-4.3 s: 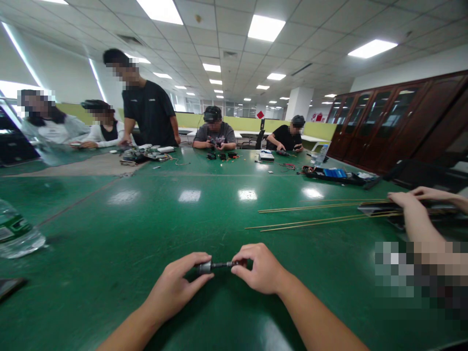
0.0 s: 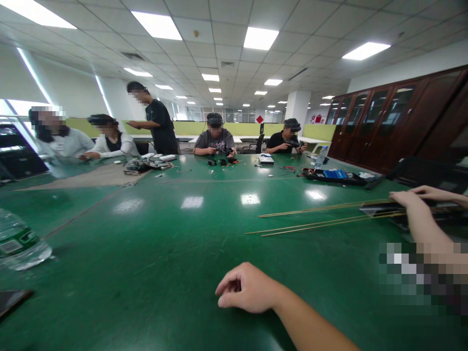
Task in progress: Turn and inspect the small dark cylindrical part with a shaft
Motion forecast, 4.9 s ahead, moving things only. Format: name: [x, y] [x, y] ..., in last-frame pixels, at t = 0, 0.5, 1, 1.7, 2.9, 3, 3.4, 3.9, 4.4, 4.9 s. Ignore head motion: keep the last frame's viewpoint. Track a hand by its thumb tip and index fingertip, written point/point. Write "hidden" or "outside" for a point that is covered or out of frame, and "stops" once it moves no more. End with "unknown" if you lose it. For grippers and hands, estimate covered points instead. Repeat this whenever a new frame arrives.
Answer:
right hand: [220, 308]/[217, 298] [220, 312]/[216, 301] [223, 299]/[218, 283] [223, 304]/[220, 271] [225, 283]/[223, 279] stops

